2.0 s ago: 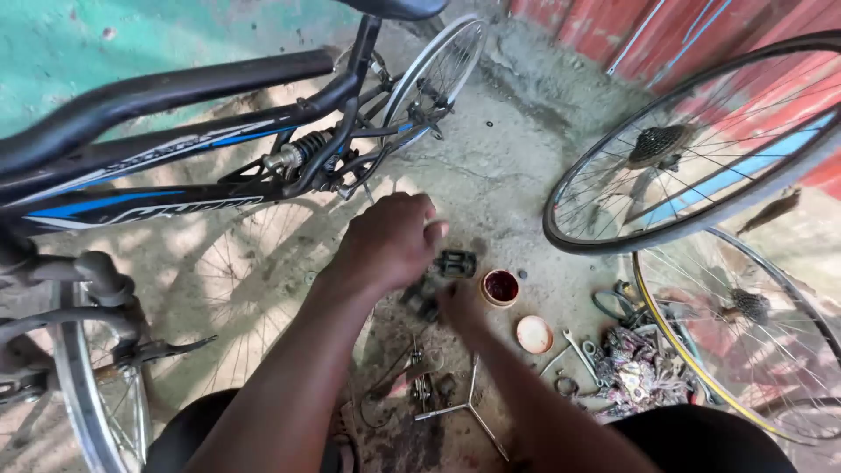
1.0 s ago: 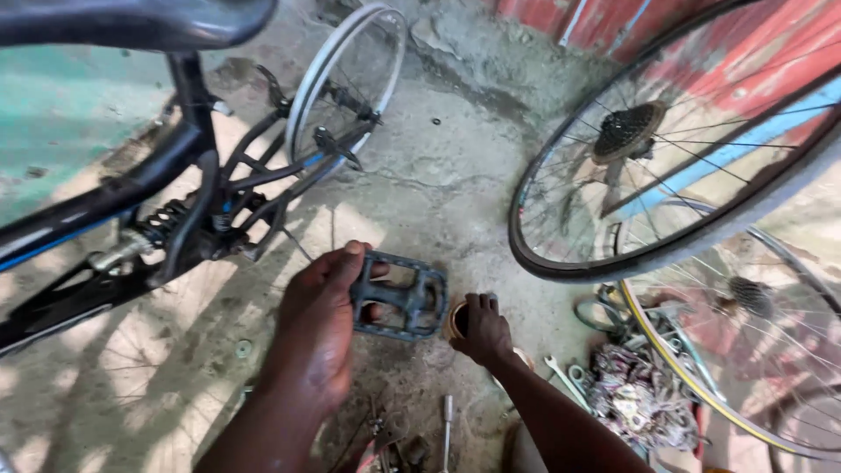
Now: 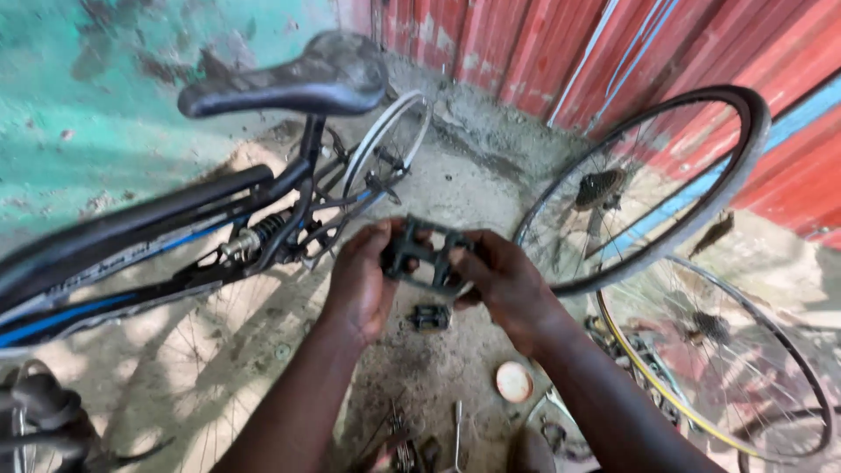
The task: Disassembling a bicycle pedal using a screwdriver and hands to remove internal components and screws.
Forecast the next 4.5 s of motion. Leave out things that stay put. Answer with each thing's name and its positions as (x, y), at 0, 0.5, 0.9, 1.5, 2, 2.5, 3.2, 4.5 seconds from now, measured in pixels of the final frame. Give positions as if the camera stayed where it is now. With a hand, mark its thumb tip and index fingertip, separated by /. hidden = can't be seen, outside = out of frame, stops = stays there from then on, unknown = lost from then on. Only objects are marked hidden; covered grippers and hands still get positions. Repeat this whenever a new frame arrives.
black pedal with orange reflectors: (430, 259) (420, 261) (436, 252) (430, 253) (386, 254) (371, 258) (382, 255) (394, 258)
flat wrench with red handle: (379, 443) (379, 443) (379, 443) (379, 443) (379, 443) (385, 409) (402, 314) (406, 313)
left hand: (383, 222)/(401, 224) (374, 248)/(372, 262) (384, 240)/(393, 228) (394, 234)/(414, 236) (347, 232)/(369, 245) (325, 231)/(338, 232) (339, 232)/(359, 242) (364, 249)/(367, 247)
right hand: (456, 252)/(449, 242) (440, 264)/(426, 256) (452, 259)/(443, 249) (442, 251)/(432, 244) (412, 449)/(408, 448) (393, 411)/(391, 429) (422, 342)/(425, 323) (420, 332)/(420, 321)

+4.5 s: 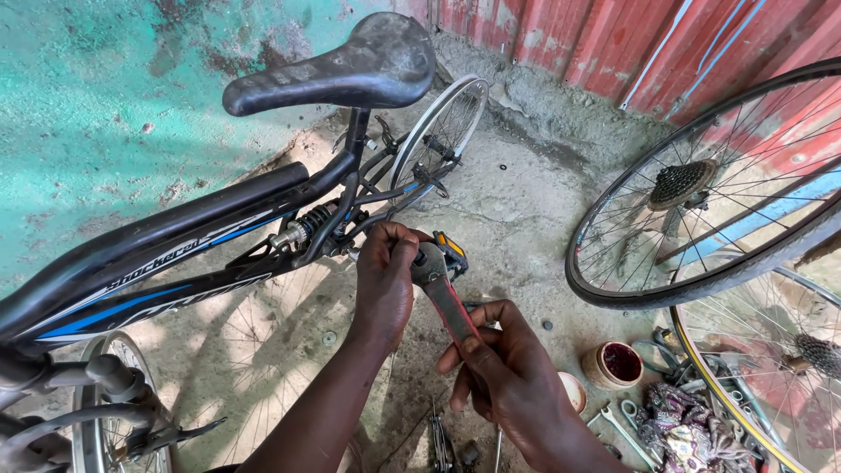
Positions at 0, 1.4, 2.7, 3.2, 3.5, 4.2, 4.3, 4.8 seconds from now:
black pedal with orange reflectors: (444, 256) (483, 273) (449, 279) (423, 255) (403, 253) (385, 243) (390, 246) (409, 255)
flat wrench with red handle: (455, 319) hidden hidden (379, 372) (362, 356) (344, 363) (344, 366) (350, 371)
Y-shaped socket wrench: (498, 453) (498, 453) (498, 453) (498, 453) (498, 453) (553, 298) (549, 296) (556, 303)
left hand: (412, 245)/(415, 243) (437, 259)/(436, 272) (438, 257)/(440, 276) (399, 248)/(415, 251) (382, 249)/(401, 244) (361, 238)/(373, 220) (367, 238)/(379, 222) (395, 229)/(394, 235)
right hand: (469, 339)/(468, 326) (492, 300)/(493, 275) (482, 321)/(489, 302) unknown

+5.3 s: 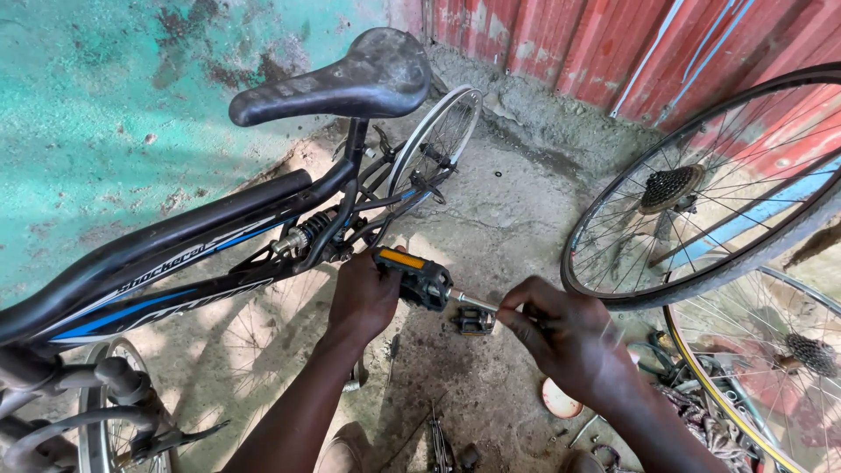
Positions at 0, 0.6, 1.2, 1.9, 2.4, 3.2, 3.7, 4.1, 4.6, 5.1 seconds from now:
black pedal with orange reflectors: (414, 277) (379, 265) (414, 284) (433, 278) (425, 258) (392, 228) (373, 265) (375, 275) (406, 232) (417, 248)
flat wrench with red handle: (355, 373) (332, 370) (376, 378) (402, 377) (415, 350) (498, 402) (483, 398) stops
Y-shaped socket wrench: (526, 319) (505, 404) hidden hidden hidden outside hidden hidden hidden hidden
screwdriver with dark handle: (393, 355) (393, 355) hidden hidden hidden hidden hidden hidden (572, 235) (530, 276)
left hand: (399, 266)/(402, 269) (364, 260)/(369, 270) (403, 274)/(411, 282) (421, 274)/(429, 281) (405, 261)/(416, 267) (371, 240)/(386, 242) (351, 276)/(374, 267) (352, 279)/(369, 275) (368, 227)/(383, 223) (383, 233)/(399, 228)
right hand: (505, 317)/(510, 316) (506, 417)/(488, 407) (420, 343)/(451, 283) (459, 302)/(468, 277) (453, 301)/(480, 277) (492, 396)/(494, 411) (401, 361)/(404, 363) (433, 326)/(437, 335) (579, 232)/(545, 220) (524, 276)/(511, 258)

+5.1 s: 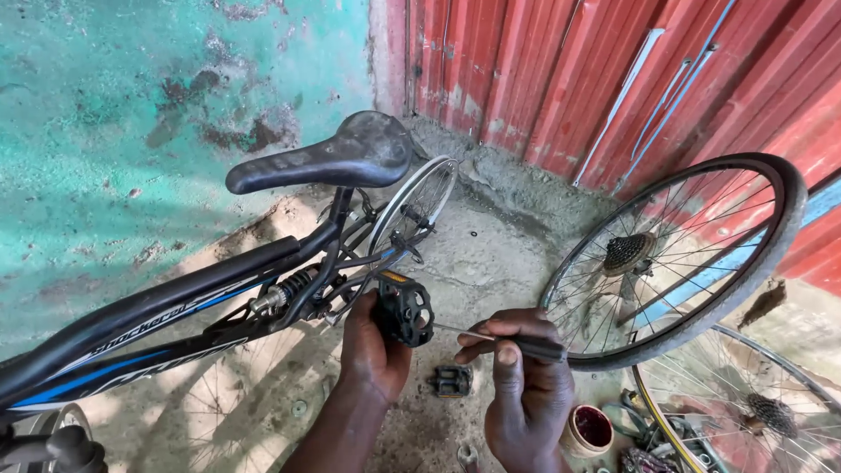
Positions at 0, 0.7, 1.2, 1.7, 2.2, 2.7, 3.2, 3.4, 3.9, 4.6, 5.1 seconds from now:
black pedal with orange reflectors: (403, 309) (356, 321) (336, 318) (348, 330) (333, 323) (361, 319) (372, 319) (377, 319) (378, 311) (397, 313) (415, 312)
screwdriver with dark handle: (513, 344) (450, 359) (453, 356) (440, 351) (411, 366) (440, 361) (439, 358) (444, 353) (452, 353) (452, 346) (466, 344)
left hand: (371, 294)/(387, 289) (354, 294)/(369, 294) (339, 283)/(353, 293) (360, 306)/(375, 299) (334, 293)/(347, 294) (342, 299)/(355, 297) (348, 305)/(365, 298) (351, 307)/(370, 294) (349, 292)/(366, 285) (355, 298)/(367, 292) (364, 294)/(386, 298)
right hand: (507, 343)/(494, 326) (432, 362)/(443, 357) (444, 359)/(448, 363) (442, 345)/(427, 340) (420, 374)/(410, 377) (427, 366)/(423, 354) (425, 361)/(420, 354) (429, 357)/(425, 351) (434, 354)/(430, 349) (447, 353)/(426, 330) (436, 344)/(442, 338)

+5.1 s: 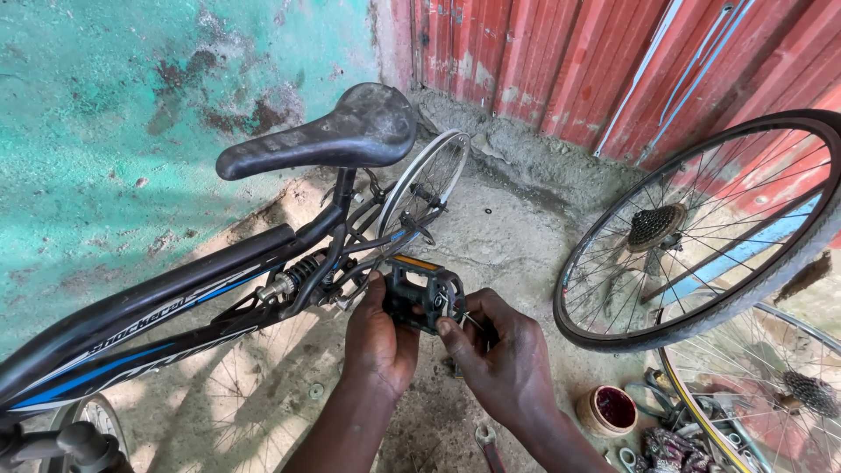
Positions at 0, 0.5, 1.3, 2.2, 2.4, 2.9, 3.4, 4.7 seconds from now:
black pedal with orange reflectors: (423, 294) (437, 287) (447, 280) (448, 293) (449, 288) (454, 296) (447, 297) (440, 303)
screwdriver with dark handle: (478, 328) (494, 311) hidden hidden hidden hidden hidden hidden
left hand: (370, 276)/(393, 280) (384, 280)/(403, 264) (390, 270)/(403, 268) (400, 277)/(416, 280) (398, 278)/(409, 275) (402, 275)/(422, 285) (388, 271)/(422, 290) (398, 292)/(421, 294)
right hand: (446, 329)/(452, 322) (467, 298)/(474, 324) (485, 289)/(485, 315) (466, 311)/(472, 329) (472, 300)/(478, 329) (464, 312)/(488, 337) (460, 312)/(481, 334) (433, 326)/(476, 329)

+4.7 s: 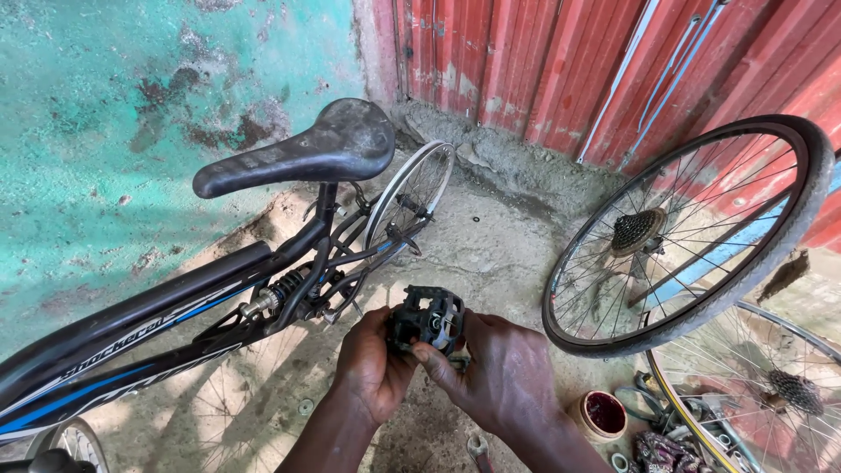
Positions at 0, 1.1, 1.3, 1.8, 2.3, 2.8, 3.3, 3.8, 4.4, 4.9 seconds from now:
black pedal with orange reflectors: (426, 322) (404, 322) (402, 320) (403, 318) (410, 317) (408, 322) (426, 328) (426, 325) (381, 320) (391, 322)
screwdriver with dark handle: hidden (452, 327) (441, 333) (469, 348) (462, 360) (466, 348) (462, 370) (471, 350) (424, 340) (454, 331)
left hand: (386, 312)/(408, 313) (372, 309)/(391, 309) (371, 308)/(390, 307) (350, 296)/(375, 297) (355, 292)/(378, 296) (350, 293)/(376, 300) (372, 293)/(393, 301) (372, 291)/(394, 297) (342, 307)/(363, 299) (345, 301)/(368, 297)
right hand: (417, 347)/(462, 348) (460, 337)/(450, 357) (454, 351)/(437, 343) (420, 350)/(433, 334) (429, 352)/(436, 331) (432, 342)/(433, 340) (453, 340)/(436, 351) (443, 341)/(441, 339) (437, 347)/(419, 350) (435, 338)/(426, 344)

